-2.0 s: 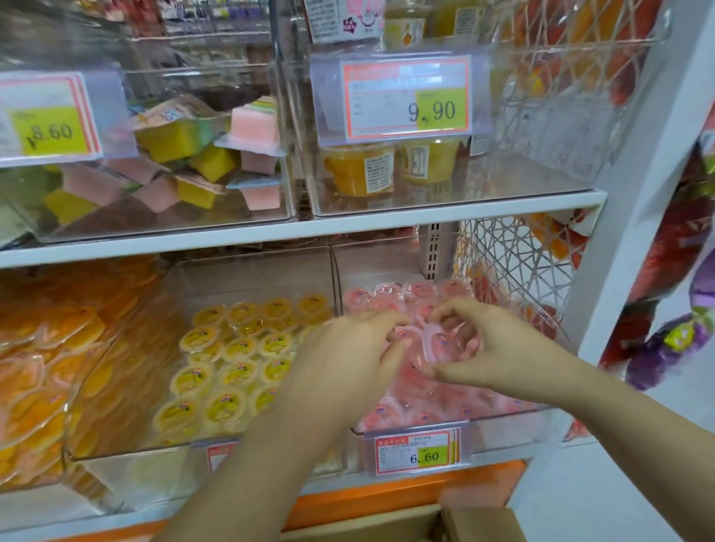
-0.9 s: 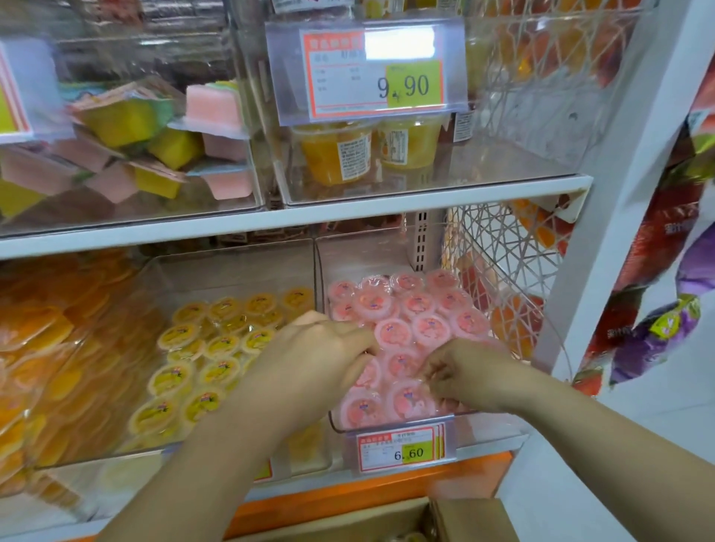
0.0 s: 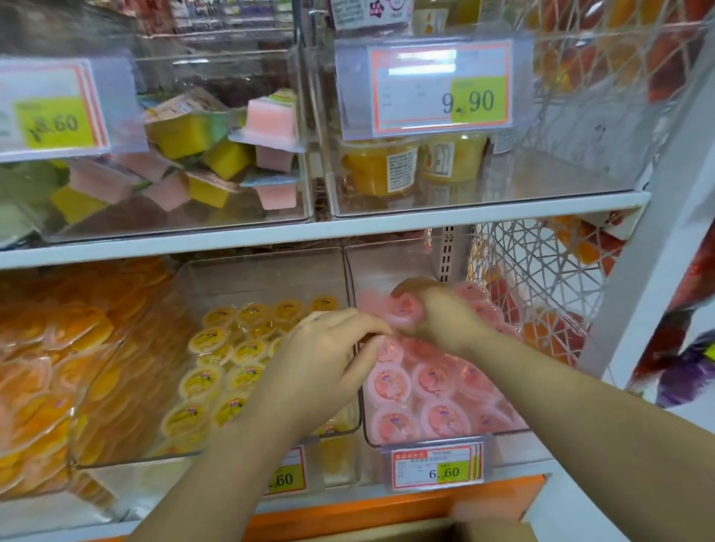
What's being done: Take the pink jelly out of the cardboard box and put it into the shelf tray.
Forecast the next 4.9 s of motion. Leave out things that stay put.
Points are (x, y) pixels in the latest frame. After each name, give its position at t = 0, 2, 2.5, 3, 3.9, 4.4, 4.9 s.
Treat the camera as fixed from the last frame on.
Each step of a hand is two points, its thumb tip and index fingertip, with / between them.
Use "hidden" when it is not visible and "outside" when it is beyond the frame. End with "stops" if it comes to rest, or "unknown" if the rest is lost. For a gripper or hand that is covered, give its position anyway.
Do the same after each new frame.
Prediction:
pink jelly cup: (404, 310) (423, 355) hidden hidden hidden hidden hidden
left hand: (382, 336)/(390, 334) (404, 475)/(427, 461) outside outside outside outside outside
right hand: (394, 327)/(391, 292) (465, 453)/(457, 455) unknown

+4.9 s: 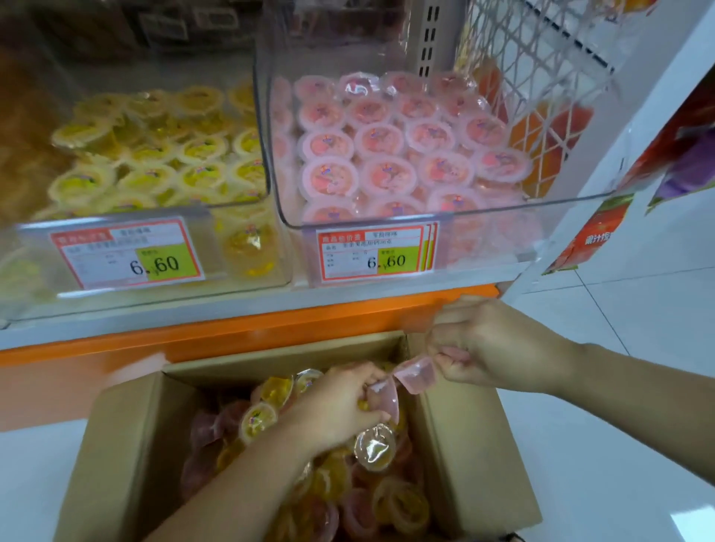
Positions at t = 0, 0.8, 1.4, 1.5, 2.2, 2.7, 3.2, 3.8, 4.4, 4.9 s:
pink jelly cup: (415, 347) (427, 150) (418, 160) (416, 161) (407, 171) hidden hidden hidden (388, 122) (330, 69)
pink jelly cup: (382, 397) (298, 235) (288, 142) (307, 128) (610, 80) (639, 75) (527, 157) (362, 199) stops
left hand: (392, 416)/(390, 377) (336, 294)/(340, 112) (288, 192)/(257, 142) (303, 190)/(282, 136) (412, 186)/(440, 142) (473, 161)/(461, 115) (506, 127)/(509, 133) (492, 166)/(496, 166) (325, 101)/(339, 92) (267, 35)/(289, 37)

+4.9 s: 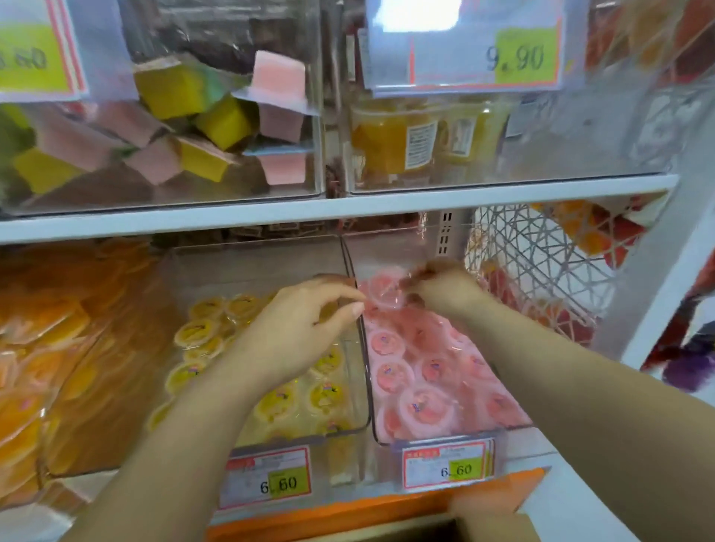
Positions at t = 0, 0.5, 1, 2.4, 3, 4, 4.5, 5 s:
pink jelly cup: (385, 291) (373, 277) (373, 279) (368, 281) (368, 281) hidden hidden hidden
pink jelly cup: (427, 409) (427, 409) (427, 409) (408, 270) (402, 273) stops
left hand: (362, 303)/(372, 296) (356, 299)/(374, 299) (355, 306)/(375, 300) (349, 293)/(370, 293) (337, 312)/(365, 296) outside outside outside
right hand: (404, 289)/(410, 289) (376, 281)/(386, 267) (374, 277)/(387, 272) (417, 279)/(416, 285) (417, 296)/(407, 281) outside outside outside

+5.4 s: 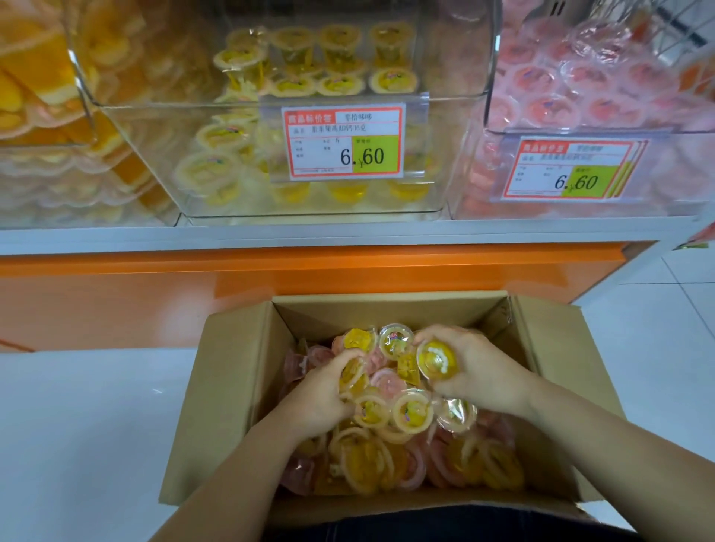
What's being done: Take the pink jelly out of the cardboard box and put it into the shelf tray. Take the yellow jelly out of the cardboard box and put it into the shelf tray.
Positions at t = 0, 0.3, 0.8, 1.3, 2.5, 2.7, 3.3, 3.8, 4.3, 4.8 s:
yellow jelly cup: (353, 377) (352, 361) outside (284, 73) outside outside (288, 57) stops
yellow jelly cup: hidden hidden hidden hidden hidden hidden hidden (303, 99) (354, 50) (341, 56)
yellow jelly cup: hidden hidden (159, 15) (297, 121) (271, 119) stops
yellow jelly cup: (436, 360) (433, 361) outside (349, 87) (389, 116) (396, 121) stops
left hand: (361, 403)/(370, 353) (353, 395)/(376, 330) (170, 63)/outside (290, 112)/(313, 31) outside outside outside/(155, 24) (145, 25)/(173, 26) (173, 69)/(176, 35) (177, 81)/(183, 45)
right hand: (426, 387)/(407, 344) (426, 396)/(392, 341) (401, 72)/outside (339, 120)/(325, 84) outside outside (285, 39)/(307, 37) (243, 72)/(249, 84) (357, 55)/(358, 23) (343, 80)/(338, 74)

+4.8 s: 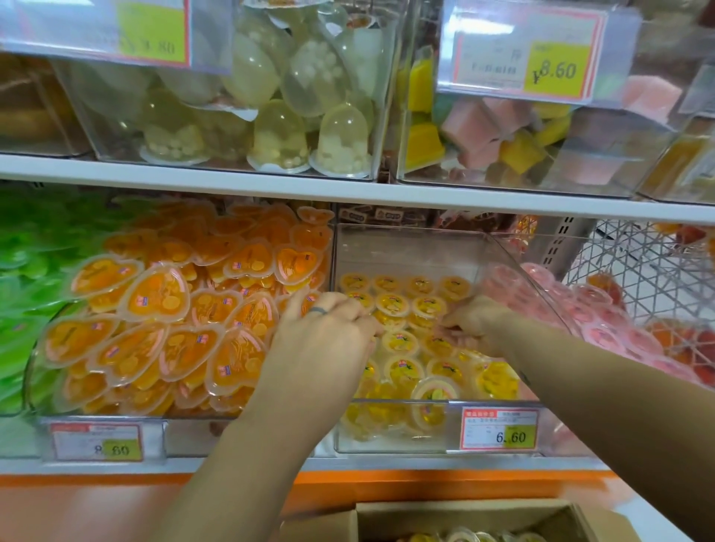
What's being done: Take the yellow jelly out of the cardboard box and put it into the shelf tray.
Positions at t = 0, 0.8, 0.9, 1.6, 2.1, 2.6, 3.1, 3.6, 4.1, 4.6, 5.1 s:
yellow jelly cup: (436, 400) (482, 364) (500, 362) (474, 307) (469, 314) (471, 308) stops
yellow jelly cup: (498, 381) hidden hidden hidden hidden hidden hidden (470, 306) (482, 335) stops
left hand: (361, 358)/(376, 342) (469, 353)/(470, 311) (497, 364)/(497, 329) (460, 303)/(460, 291) (468, 322)/(459, 304) (467, 317)/(473, 289) (420, 369)/(429, 372) (452, 301)/(450, 300) (455, 327)/(471, 322) (460, 323)/(463, 309) (360, 328)/(376, 322)
right hand: (440, 331)/(437, 327) (524, 381)/(495, 338) (553, 386)/(518, 339) (586, 377)/(555, 351) (582, 377)/(557, 357) (579, 379)/(554, 360) (454, 361)/(434, 343) (491, 312)/(491, 312) (555, 314)/(544, 294) (556, 320)/(543, 298) (379, 390)/(368, 356)

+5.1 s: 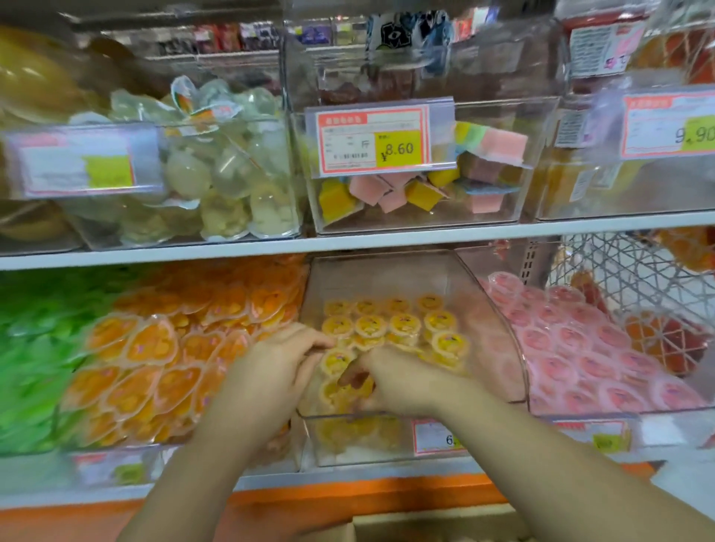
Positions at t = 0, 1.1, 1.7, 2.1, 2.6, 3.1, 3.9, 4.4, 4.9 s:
yellow jelly cup: (352, 391) (378, 388) (396, 336) (408, 343) (410, 346) (410, 346) (410, 346) (410, 346) hidden
left hand: (317, 353)/(332, 346) (369, 367)/(379, 346) (334, 352)/(349, 320) (311, 377)/(330, 351) (315, 382)/(334, 357) (315, 381)/(333, 358) outside outside/(437, 532) outside/(473, 529)
right hand: (345, 406)/(338, 376) (387, 377)/(386, 370) (409, 336)/(411, 341) (427, 344)/(431, 334) (404, 364)/(391, 336) (417, 358)/(403, 341) (503, 472)/(491, 443) outside outside

